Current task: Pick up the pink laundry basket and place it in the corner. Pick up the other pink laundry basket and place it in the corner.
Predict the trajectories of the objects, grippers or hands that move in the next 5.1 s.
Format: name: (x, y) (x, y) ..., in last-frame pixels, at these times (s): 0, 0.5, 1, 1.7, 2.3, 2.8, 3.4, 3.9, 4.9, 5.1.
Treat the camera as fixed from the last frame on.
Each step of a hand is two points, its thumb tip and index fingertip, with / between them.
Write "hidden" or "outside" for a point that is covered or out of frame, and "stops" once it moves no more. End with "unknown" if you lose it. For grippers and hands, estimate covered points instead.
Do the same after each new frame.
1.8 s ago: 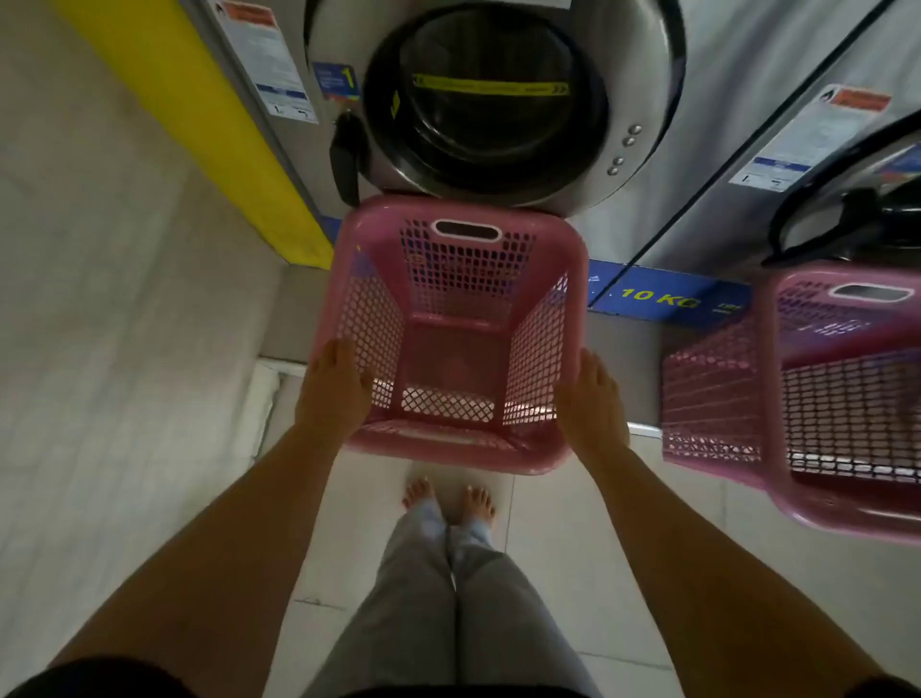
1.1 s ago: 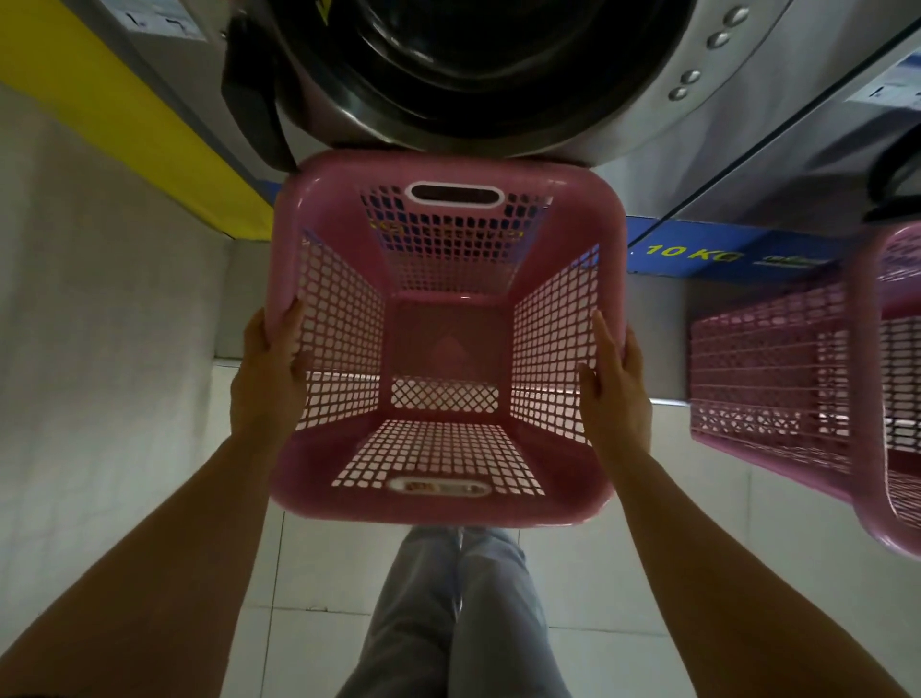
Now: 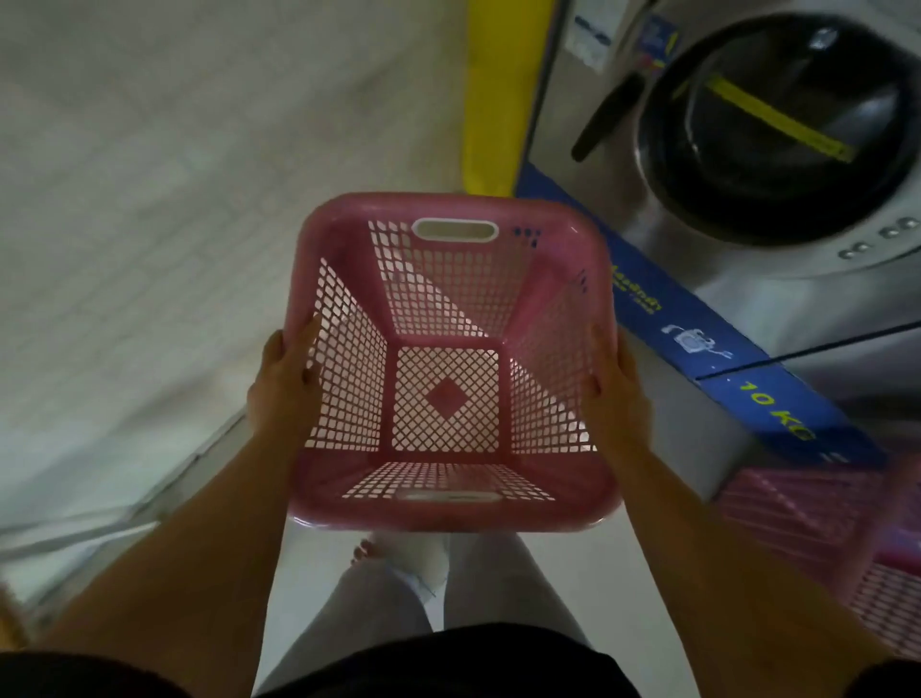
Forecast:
pink square laundry basket: (452, 366) (279, 459) (209, 507) (243, 483) (252, 475) (229, 462) stops
left hand: (310, 369)/(310, 314) (67, 579)/(49, 520) outside (83, 607)/(54, 571) (107, 598)/(68, 564) (99, 588)/(55, 576) (131, 588)/(106, 550) (396, 636)/(379, 576) outside/(907, 643) outside
right hand: (593, 373)/(604, 323) (369, 432)/(350, 383) (238, 455)/(206, 417) (252, 442)/(230, 418) (257, 443)/(236, 416) (231, 485)/(224, 446) (315, 525)/(325, 473) (590, 674)/(616, 617) outside outside

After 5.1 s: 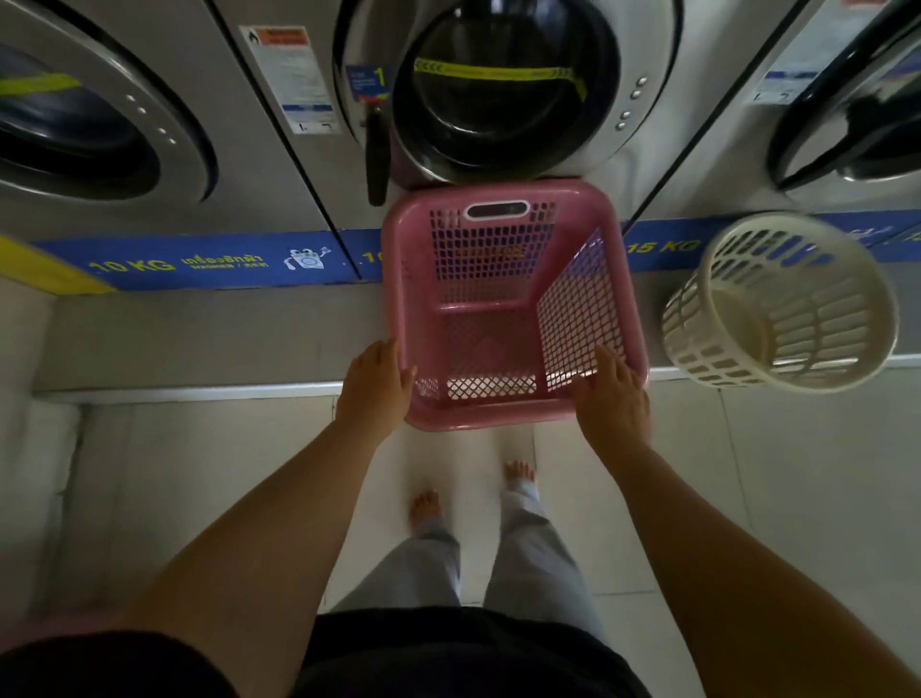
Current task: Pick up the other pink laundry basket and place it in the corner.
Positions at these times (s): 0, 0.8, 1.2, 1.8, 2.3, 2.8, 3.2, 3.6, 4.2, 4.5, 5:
pink square laundry basket: (508, 307) (495, 338) (497, 340) (428, 395) (233, 595) outside outside outside outside outside outside
left hand: (409, 367)/(392, 342) (417, 318)/(405, 288) (407, 328)/(404, 292) (297, 484)/(268, 442) outside outside unknown
right hand: (579, 377)/(601, 346) (598, 296)/(607, 259) (613, 302)/(608, 264) (535, 328)/(513, 286) (294, 535)/(234, 504) outside outside outside outside outside outside

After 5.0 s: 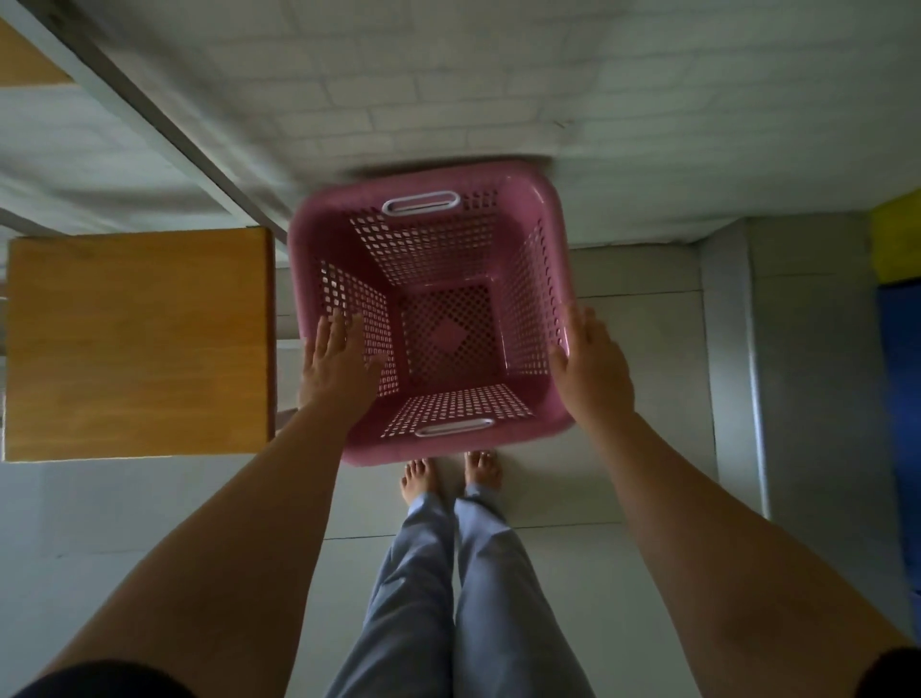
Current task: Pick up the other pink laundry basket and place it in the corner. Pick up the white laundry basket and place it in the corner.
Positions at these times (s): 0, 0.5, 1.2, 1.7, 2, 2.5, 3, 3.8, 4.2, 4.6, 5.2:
left hand: (381, 349)/(353, 308) (480, 414)/(462, 351) outside outside outside outside outside outside outside outside outside
right hand: (556, 345)/(575, 302) (662, 493)/(705, 448) outside outside outside outside outside outside outside outside outside

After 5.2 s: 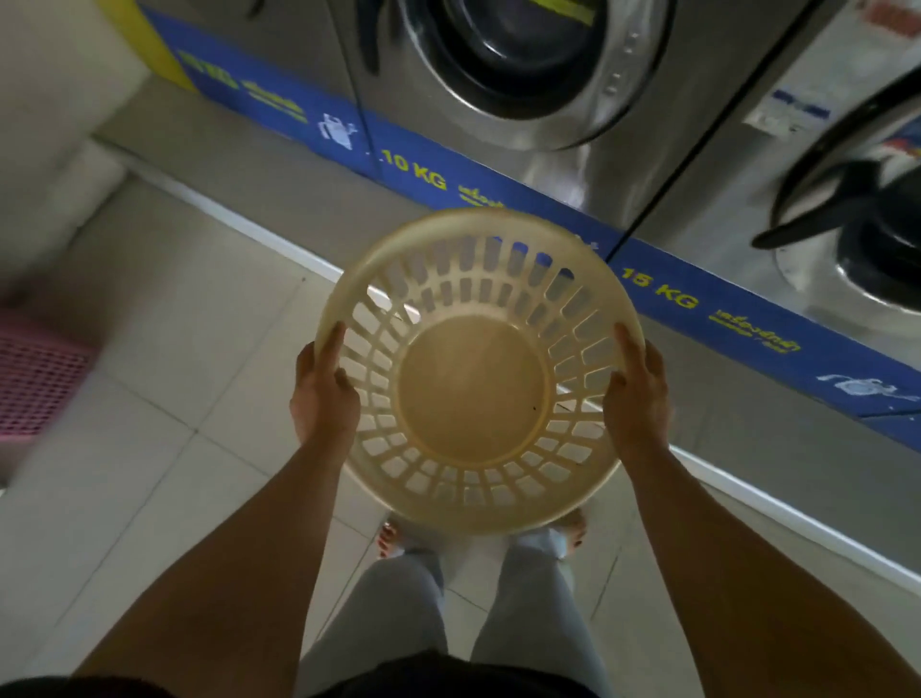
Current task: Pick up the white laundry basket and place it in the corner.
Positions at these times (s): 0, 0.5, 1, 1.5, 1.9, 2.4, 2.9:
round white laundry basket: (478, 373) (217, 340) (46, 268) outside outside outside (39, 210)
left hand: (337, 368)/(337, 321) (7, 384)/outside outside outside outside outside outside
right hand: (622, 373)/(623, 324) (352, 297)/(336, 243) (149, 177)/(118, 132) (24, 120)/outside outside (20, 86)/outside (79, 148)/(58, 133)

